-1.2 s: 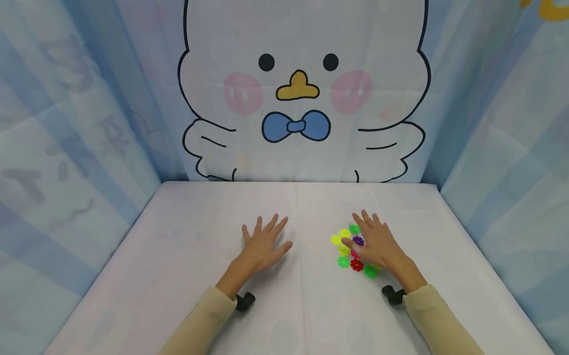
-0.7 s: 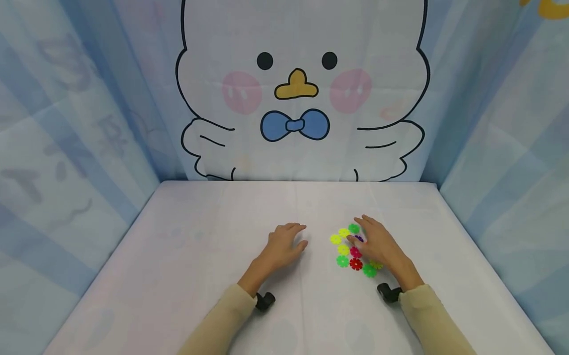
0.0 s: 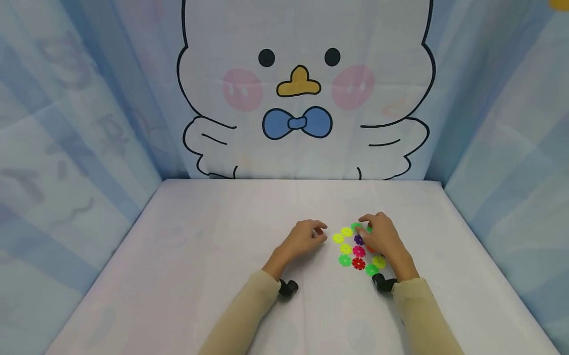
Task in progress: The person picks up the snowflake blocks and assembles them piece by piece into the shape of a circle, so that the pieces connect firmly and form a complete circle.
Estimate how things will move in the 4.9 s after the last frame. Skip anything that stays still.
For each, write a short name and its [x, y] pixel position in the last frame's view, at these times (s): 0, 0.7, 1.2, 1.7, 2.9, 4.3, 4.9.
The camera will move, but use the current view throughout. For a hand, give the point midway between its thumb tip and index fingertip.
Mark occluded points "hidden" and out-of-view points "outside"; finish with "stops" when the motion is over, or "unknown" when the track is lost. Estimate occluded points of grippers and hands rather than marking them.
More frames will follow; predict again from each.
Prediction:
yellow snowflake block: [339, 238] [340, 237] [338, 237] [334, 236] [309, 234] [304, 239] [304, 240]
green snowflake block: [357, 227] [357, 227] [357, 227] [357, 227] [332, 230] [312, 240] [312, 241]
left hand: [328, 232] [340, 235] [339, 237] [336, 236] [309, 236] [304, 239] [304, 240]
right hand: [358, 224] [356, 227] [357, 227] [358, 226] [337, 229] [319, 238] [317, 240]

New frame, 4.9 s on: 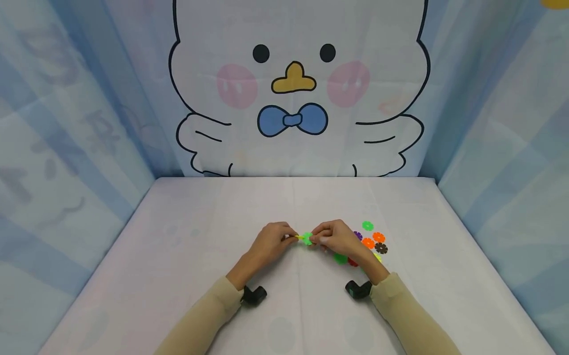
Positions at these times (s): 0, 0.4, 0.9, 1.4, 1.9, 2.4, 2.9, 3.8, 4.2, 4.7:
right hand: [313, 237] [314, 238] [313, 239] [314, 234] [312, 235] [319, 234] [363, 219] [370, 224] [373, 223] [365, 222]

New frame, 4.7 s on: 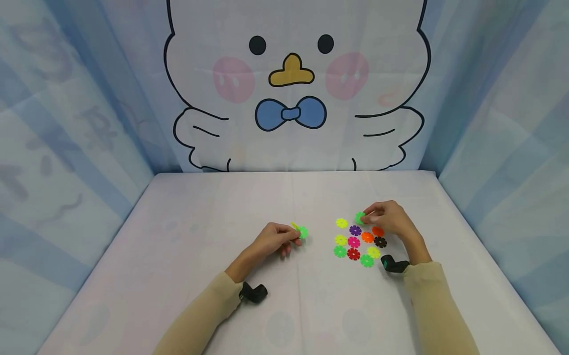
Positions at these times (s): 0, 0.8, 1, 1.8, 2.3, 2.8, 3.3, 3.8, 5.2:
green snowflake block: [360, 218] [321, 229] [317, 231] [311, 232] stops
right hand: [365, 217] [326, 229] [320, 231] [316, 234] [314, 234] [312, 234] [312, 234] [311, 234] [316, 230]

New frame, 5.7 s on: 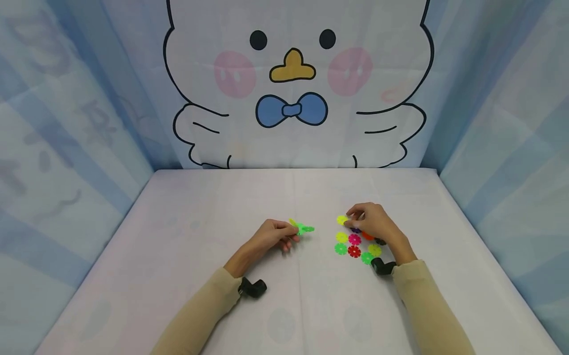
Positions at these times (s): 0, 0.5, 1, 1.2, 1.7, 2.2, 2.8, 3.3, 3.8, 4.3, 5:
yellow snowflake block: [342, 220] [342, 220] [342, 221] [343, 221] [343, 220] [332, 221] [319, 226] [318, 228] stops
right hand: [346, 220] [344, 221] [346, 221] [346, 220] [346, 219] [337, 219] [323, 225] [321, 226] [320, 228] stops

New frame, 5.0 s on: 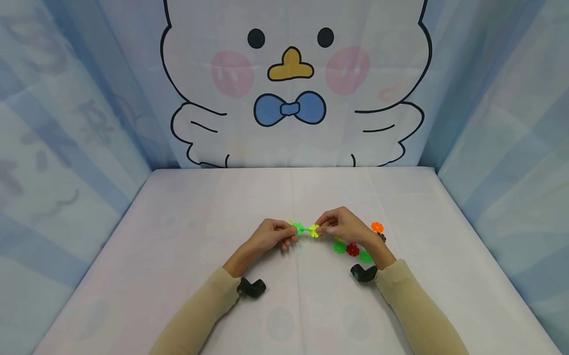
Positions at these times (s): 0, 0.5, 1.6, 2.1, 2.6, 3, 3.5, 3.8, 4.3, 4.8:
yellow snowflake block: [293, 222] [295, 220] [297, 208] stops
green snowflake block: [299, 228] [297, 226] [294, 216] stops
green snowflake block: [307, 230] [305, 230] [299, 224] stops
yellow snowflake block: [315, 231] [313, 232] [303, 231] stops
right hand: [318, 229] [317, 230] [309, 232] [321, 223] [347, 215] [356, 225] stops

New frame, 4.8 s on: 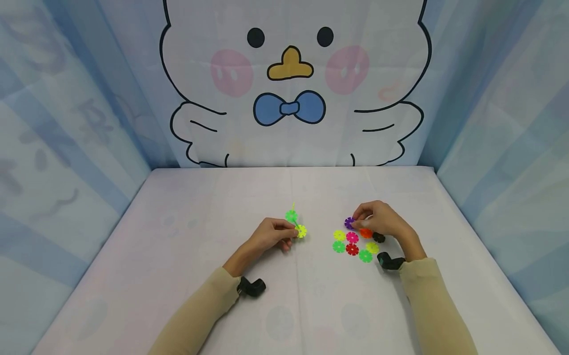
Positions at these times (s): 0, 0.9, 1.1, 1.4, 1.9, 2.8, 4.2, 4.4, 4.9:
purple snowflake block: [349, 223] [315, 231] [311, 231] [311, 231] [308, 231] stops
right hand: [353, 223] [319, 231] [317, 232] [316, 233] [315, 234] [312, 233] [309, 233] [310, 232] [318, 229]

